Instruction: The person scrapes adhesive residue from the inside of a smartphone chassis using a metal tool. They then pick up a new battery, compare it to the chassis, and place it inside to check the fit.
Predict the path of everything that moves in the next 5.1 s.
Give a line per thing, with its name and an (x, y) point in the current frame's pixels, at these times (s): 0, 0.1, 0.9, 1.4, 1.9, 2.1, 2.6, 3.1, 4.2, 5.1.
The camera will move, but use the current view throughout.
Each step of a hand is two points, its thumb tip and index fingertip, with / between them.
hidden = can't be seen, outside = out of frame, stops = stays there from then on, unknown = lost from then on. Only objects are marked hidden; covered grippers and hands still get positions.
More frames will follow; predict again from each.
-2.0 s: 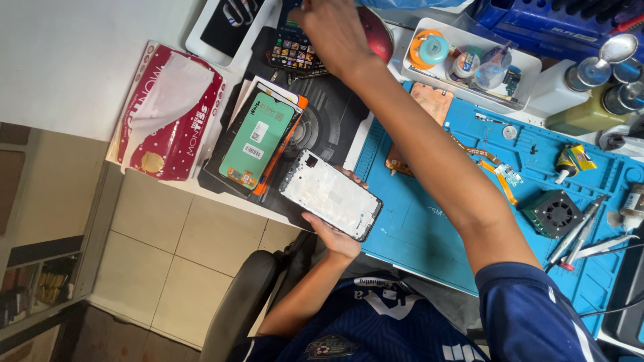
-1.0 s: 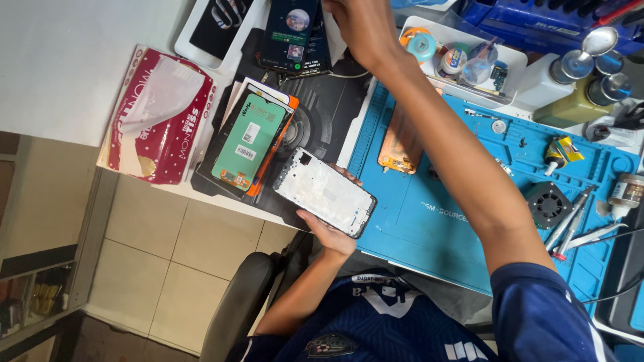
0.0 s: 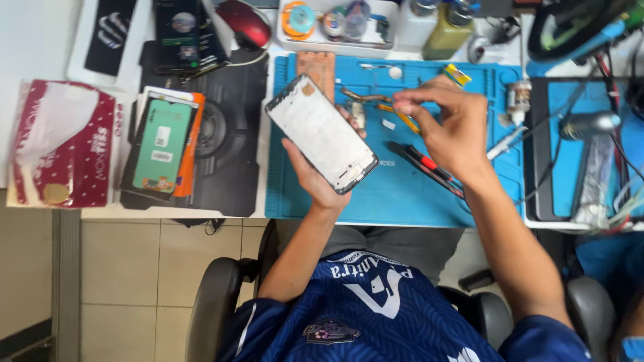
smartphone chassis, silver with black rim: (321, 134) (340, 125) (412, 116) (405, 117) (373, 141) (366, 147) (360, 176) stops
green-backed replacement screen panel: (162, 146) (162, 146) (162, 146) (162, 146) (162, 146) (162, 146) (162, 146) (174, 142) (448, 93) (472, 102)
left hand: (279, 140)/(331, 105) (294, 127)/(348, 95) (341, 121)/(437, 110) (351, 108)/(432, 110) (347, 148)/(365, 120) (347, 162)/(352, 126) (194, 154)/(135, 121) (195, 158)/(122, 119) (445, 138)/(391, 50) (264, 121)/(257, 79)
right hand: (401, 107)/(398, 96) (423, 122)/(422, 110) (445, 184)/(457, 190) (454, 178)/(467, 178) (378, 207)/(423, 139) (374, 197)/(418, 136) (387, 208)/(406, 147) (387, 212)/(396, 158) (430, 162)/(429, 87) (466, 157)/(441, 96)

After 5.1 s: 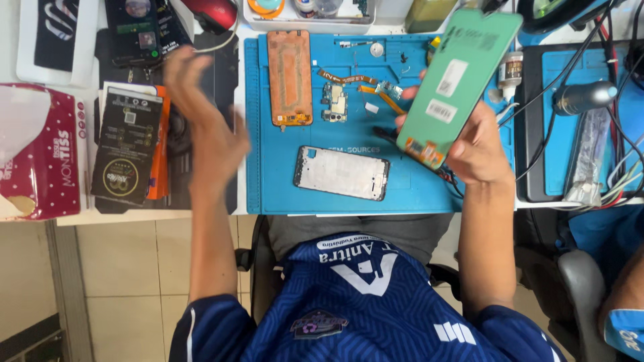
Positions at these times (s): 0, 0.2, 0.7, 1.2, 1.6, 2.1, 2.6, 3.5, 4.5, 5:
smartphone chassis, silver with black rim: (341, 173) (341, 173) (341, 173) (341, 173) (341, 173) (341, 173) (341, 173) (346, 155) (331, 138) (329, 137)
green-backed replacement screen panel: (458, 88) (430, 105) (421, 113) (410, 110) (399, 115) (392, 120) (409, 112) (448, 121) (531, 143) (541, 179)
left hand: (234, 116)/(219, 70) (361, 174)/(359, 132) (398, 198)/(405, 171) (389, 194)/(386, 176) (385, 198)/(381, 174) (382, 201)/(376, 182) (319, 210)/(313, 136) (339, 177)/(329, 88) (237, 164)/(318, 64) (228, 142)/(305, 64)
right hand: (452, 150)/(425, 79) (434, 168)/(403, 97) (426, 178)/(395, 107) (416, 173)/(384, 103) (406, 178)/(381, 113) (401, 183)/(378, 119) (408, 178)/(388, 110) (423, 192)/(434, 115) (542, 242)/(484, 140) (526, 280)/(483, 172)

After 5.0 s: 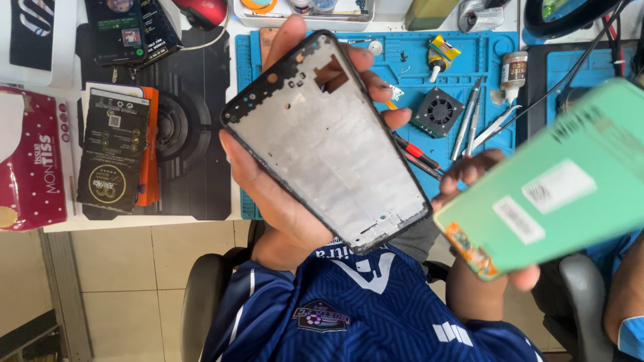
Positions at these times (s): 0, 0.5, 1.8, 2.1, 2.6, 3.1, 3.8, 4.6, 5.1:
smartphone chassis, silver with black rim: (325, 141) (317, 145) (289, 181) (291, 186) (284, 191) (285, 197) (283, 197) (281, 193) (282, 191)
green-backed replacement screen panel: (548, 181) (544, 251) (488, 282) (495, 279) (487, 277) (491, 280) (470, 288) (472, 280) (490, 280)
left hand: (217, 148)/(300, 62) (206, 168)/(275, 81) (193, 258)/(187, 142) (194, 268)/(169, 151) (190, 265)/(168, 159) (190, 280)/(153, 169) (210, 274)/(163, 182) (270, 259)/(181, 244) (202, 266)/(160, 179)
right hand: (530, 286)/(487, 173) (488, 324)/(479, 209) (416, 329)/(426, 227) (419, 324)/(422, 221) (420, 324)/(428, 216) (420, 326)/(430, 218) (404, 331)/(422, 225) (407, 329)/(433, 225) (415, 328)/(432, 219)

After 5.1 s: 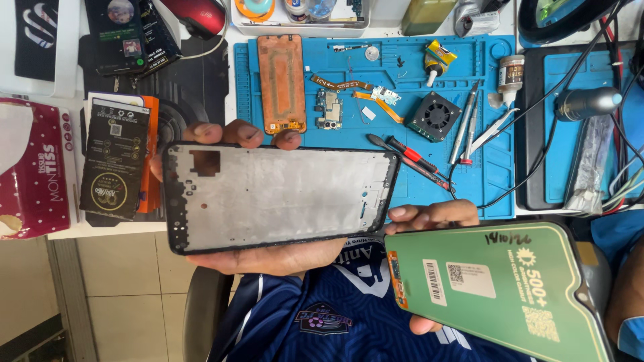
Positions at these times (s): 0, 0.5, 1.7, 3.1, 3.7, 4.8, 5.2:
smartphone chassis, silver with black rim: (280, 197) (279, 190) (291, 170) (293, 115) (299, 111) (293, 146) (293, 147)
green-backed replacement screen panel: (490, 285) (469, 290) (456, 301) (345, 176) hidden hidden hidden
left hand: (200, 274)/(157, 188) (181, 255)/(182, 158) (182, 212)/(212, 125) (231, 99)/(270, 57) (222, 112)/(258, 58) (203, 171)/(249, 105) (202, 178)/(247, 112)
right hand: (415, 333)/(432, 222) (405, 335)/(425, 229) (401, 341)/(421, 240) (346, 147)/(338, 128) (360, 167)/(370, 158) (370, 197)/(380, 196) (377, 197)/(384, 191)

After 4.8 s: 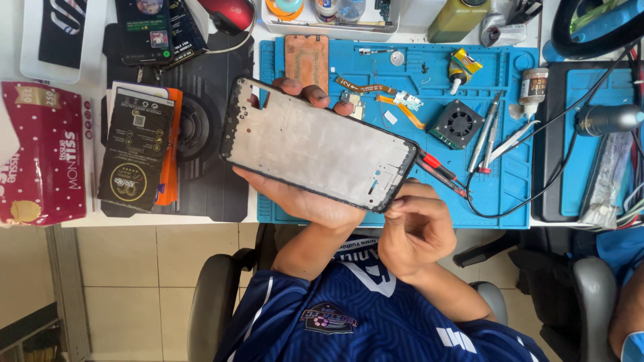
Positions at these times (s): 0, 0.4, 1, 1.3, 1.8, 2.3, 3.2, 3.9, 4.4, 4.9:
smartphone chassis, silver with black rim: (319, 147) (319, 149) (317, 154) (311, 147) (317, 127) (339, 115) (352, 119) (268, 98) (288, 99) (338, 108)
green-backed replacement screen panel: hidden hidden hidden hidden hidden hidden hidden (349, 155) (347, 137) hidden
left hand: (227, 167)/(278, 104) (226, 173)/(277, 110) (227, 191)/(277, 118) (222, 174)/(273, 107) (243, 118)/(289, 70) (292, 86)/(327, 49) (277, 95)/(347, 61) (189, 91)/(258, 37) (212, 80)/(275, 39) (275, 70)/(353, 42)
right hand: (389, 202)/(399, 202) (395, 203)/(402, 198) (399, 201)/(396, 197) (410, 205)/(404, 199) (407, 161)/(402, 168) (426, 138)/(443, 124) (470, 124)/(459, 142) (339, 183)/(377, 128) (346, 173)/(383, 110) (459, 211)/(442, 138)

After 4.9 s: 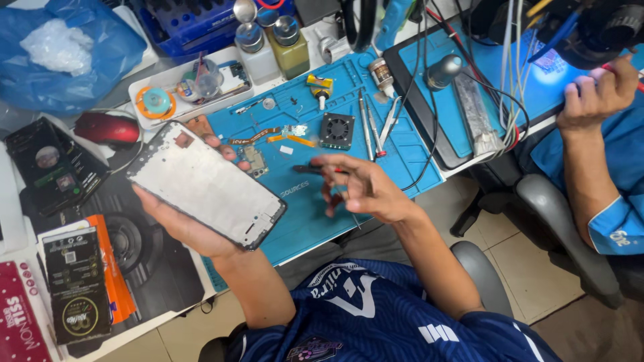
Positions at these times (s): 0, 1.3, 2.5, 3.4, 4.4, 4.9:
smartphone chassis, silver with black rim: (206, 186) (284, 172) (321, 167) (310, 159) (306, 158) (304, 155)
green-backed replacement screen panel: hidden (408, 147) (360, 151) (338, 153) (335, 151) (366, 129)
left hand: (134, 189)/(187, 137) (230, 171)/(280, 126) (313, 203)/(268, 120) (310, 197)/(263, 119) (306, 198)/(259, 117) (267, 139)/(278, 107)
right hand: (348, 208)/(316, 159) (429, 184)/(402, 124) (381, 217)/(403, 105) (351, 230)/(391, 99) (343, 222)/(390, 90) (423, 144)/(358, 108)

